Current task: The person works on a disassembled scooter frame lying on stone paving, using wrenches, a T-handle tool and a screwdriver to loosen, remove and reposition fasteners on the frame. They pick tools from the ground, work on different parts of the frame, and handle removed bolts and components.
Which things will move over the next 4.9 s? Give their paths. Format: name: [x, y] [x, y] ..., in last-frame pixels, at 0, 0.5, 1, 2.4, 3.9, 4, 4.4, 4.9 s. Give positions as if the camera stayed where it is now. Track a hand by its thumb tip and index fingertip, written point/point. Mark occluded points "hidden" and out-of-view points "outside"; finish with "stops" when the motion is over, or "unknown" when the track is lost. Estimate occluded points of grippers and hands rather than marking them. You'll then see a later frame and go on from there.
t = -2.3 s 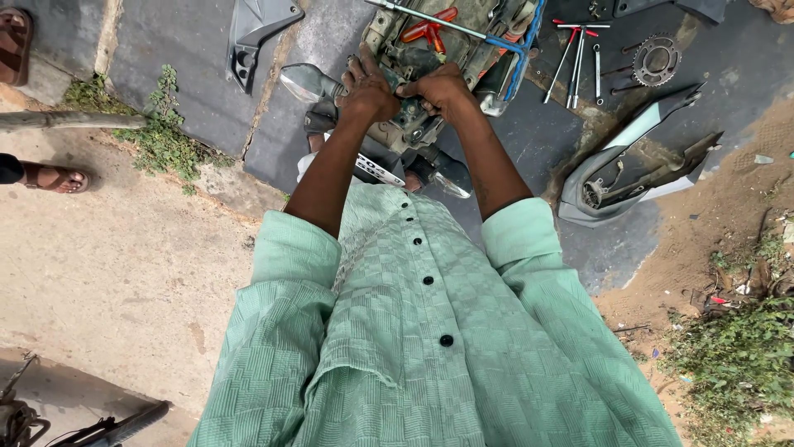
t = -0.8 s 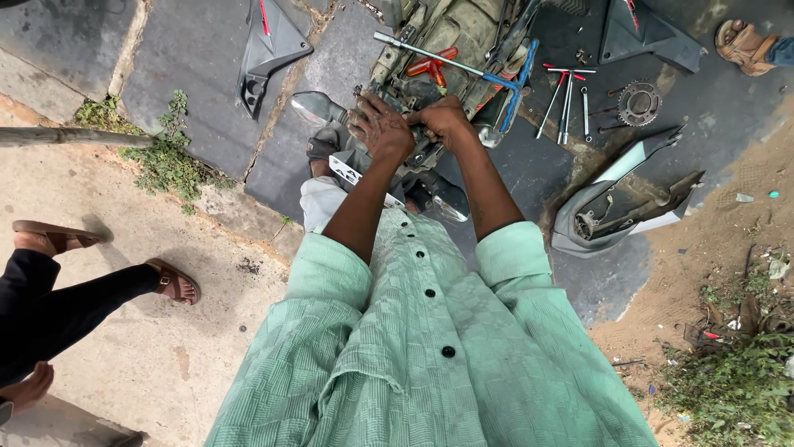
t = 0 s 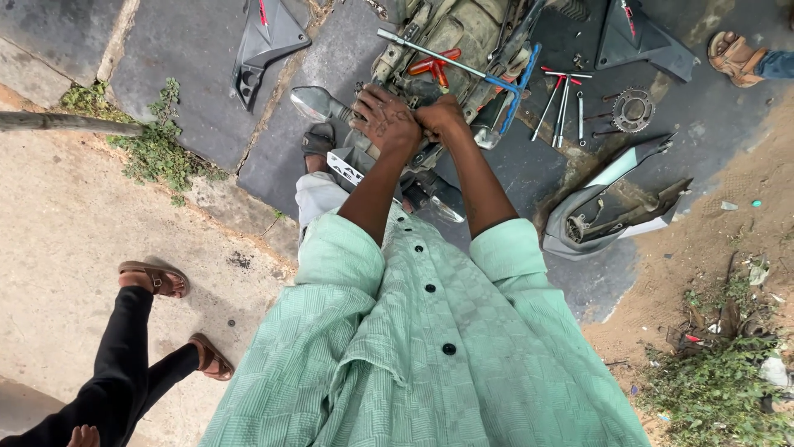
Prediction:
red T-handle screwdriver with yellow shaft: [438, 68] [438, 68] [438, 68] [417, 92] [401, 89] [403, 94] outside [375, 105]
left hand: [404, 112]/[362, 87] [382, 142]/[367, 113] [384, 140]/[374, 109] [383, 154]/[377, 117] [430, 98]/[439, 89] [427, 93]/[439, 89] outside [381, 69]/[394, 80]
right hand: [408, 112]/[423, 118] [404, 152]/[424, 149] [408, 148]/[421, 145] [457, 147]/[472, 138] [417, 131]/[406, 129] [412, 131]/[403, 131] [405, 165]/[403, 162] [422, 149]/[442, 156]

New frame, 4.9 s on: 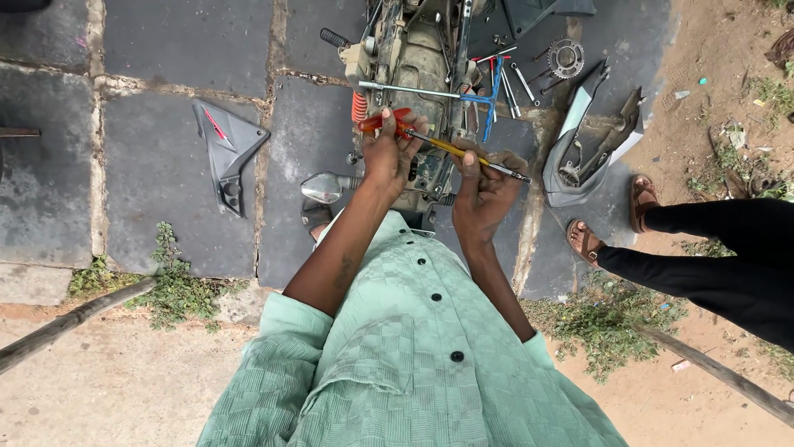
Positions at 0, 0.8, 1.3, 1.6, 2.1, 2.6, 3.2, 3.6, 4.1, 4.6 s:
red T-handle screwdriver with yellow shaft: [428, 140] [432, 145] [435, 137] [423, 136] [398, 136] [403, 139] [462, 111] [486, 157] [472, 164] [468, 162]
left hand: [385, 110]/[397, 113] [397, 115]/[388, 115] [407, 108]/[392, 106] [387, 108]/[376, 103] [357, 103]/[349, 98] [370, 95]/[360, 93] [465, 131]/[463, 64] [461, 165]/[462, 93] [427, 174]/[435, 167] [426, 169]/[431, 163]
right hand: [468, 157]/[489, 153] [472, 163]/[479, 158] [493, 155]/[504, 150] [485, 163]/[482, 156] [487, 186]/[478, 188] [476, 194]/[474, 214] [474, 159]/[517, 110] [496, 147]/[505, 123] [470, 178]/[481, 159] [468, 172]/[478, 163]

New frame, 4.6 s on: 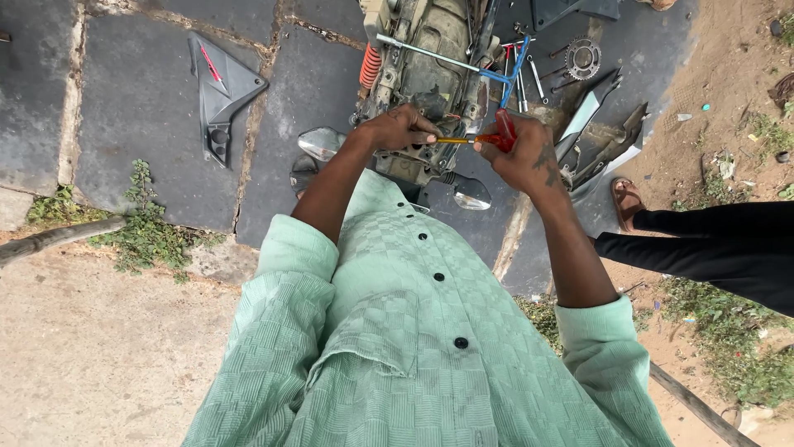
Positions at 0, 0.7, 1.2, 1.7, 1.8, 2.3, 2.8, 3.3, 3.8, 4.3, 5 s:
red T-handle screwdriver with yellow shaft: [478, 139] [463, 146] [494, 151] [481, 109] [473, 112] [462, 108] [459, 106] stops
left hand: [433, 142]/[438, 137] [424, 148]/[434, 139] [400, 118]/[405, 102] [369, 109]/[370, 105] [368, 102]/[364, 104] [368, 111]/[374, 119] [369, 108]/[372, 116] [369, 101]/[354, 100] [363, 125]/[357, 134] [365, 126]/[361, 124] [370, 102]/[362, 123]
right hand: [478, 148]/[489, 141] [465, 151]/[476, 139] [485, 162]/[503, 159] [492, 114]/[483, 110] [486, 115]/[475, 114] [469, 110]/[469, 114] [466, 108]/[468, 112] [464, 107]/[463, 112] [468, 109]/[468, 115] [470, 109]/[470, 116] [473, 98]/[467, 104]

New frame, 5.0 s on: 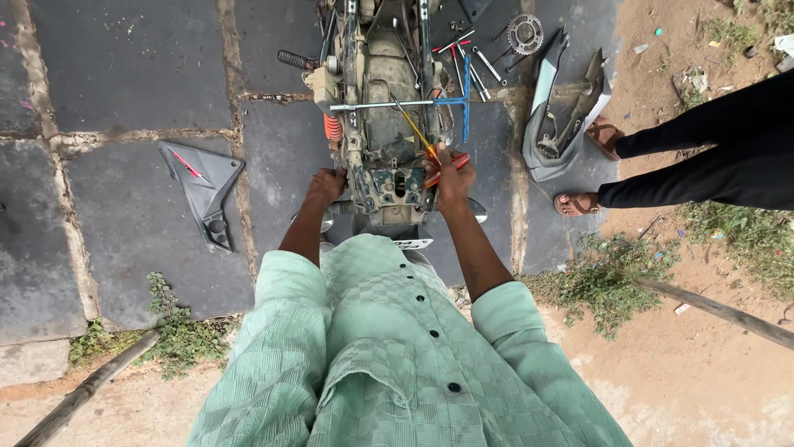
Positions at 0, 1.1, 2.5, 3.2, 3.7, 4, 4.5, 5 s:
red T-handle screwdriver with yellow shaft: [429, 149] [420, 112] [429, 119] stops
left hand: [345, 168]/[345, 188] [346, 174]/[347, 168] [352, 168]/[347, 180] [348, 163]/[348, 182] [350, 179]/[347, 185] [356, 178]/[353, 182] [352, 164]/[344, 173] [355, 169]/[343, 175]
right hand: [440, 144]/[437, 149] [417, 138]/[434, 126] [403, 177]/[407, 155] [410, 167]/[402, 157] [409, 169]/[409, 159] [415, 164]/[410, 161] stops

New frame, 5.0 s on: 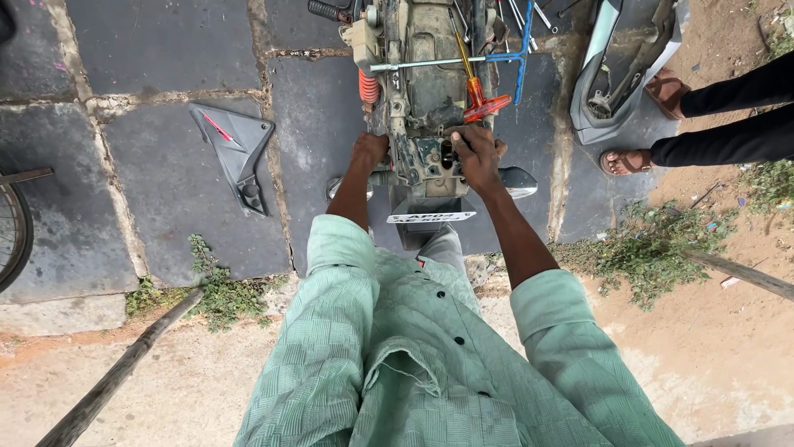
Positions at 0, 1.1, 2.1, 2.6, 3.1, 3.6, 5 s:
blue T-handle socket wrench: [466, 60] [466, 60] [581, 124] [617, 168] [526, 202] [517, 175] [559, 156]
left hand: [384, 137]/[371, 142] [373, 149]/[366, 142] [461, 123]/[470, 104] [459, 183]/[469, 138] [464, 171]/[457, 156] [464, 167]/[456, 151] [459, 185]/[461, 153]
right hand: [453, 138]/[448, 135] [531, 56]/[546, 53] [632, 108]/[618, 130] [625, 115]/[658, 126] [531, 172]/[521, 155] [521, 154]/[527, 116] [527, 124]/[530, 119]

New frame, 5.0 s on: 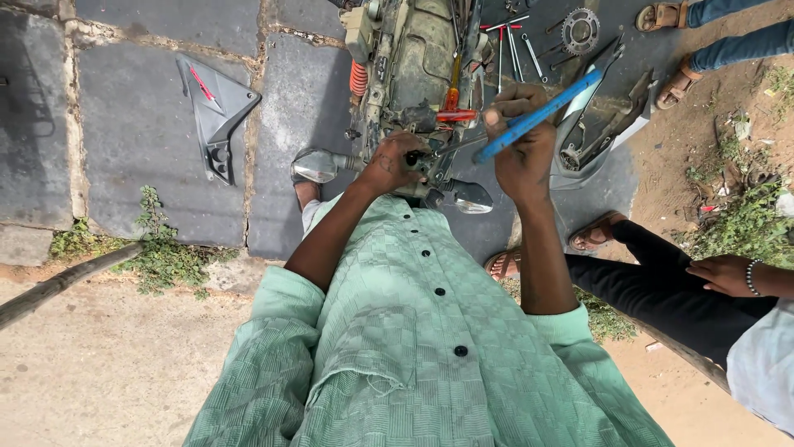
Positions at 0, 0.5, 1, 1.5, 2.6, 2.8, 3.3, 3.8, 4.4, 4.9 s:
blue T-handle socket wrench: [502, 129] [494, 121] [482, 119] [489, 126] [470, 119] [465, 120] [454, 117] [444, 125] [443, 108] [437, 120]
left hand: [422, 181]/[428, 149] [422, 181]/[426, 152] [423, 183]/[427, 151] [421, 182]/[426, 152] [409, 172]/[409, 142] [412, 163]/[410, 144] [402, 160]/[406, 141] stops
right hand: [487, 116]/[490, 112] [478, 122]/[482, 94] [477, 133]/[477, 106] [470, 133]/[460, 115] [458, 127]/[454, 115] [455, 129]/[447, 113] [457, 128]/[444, 99] [446, 136]/[426, 121] [437, 120]/[437, 100] [433, 101]/[430, 68]

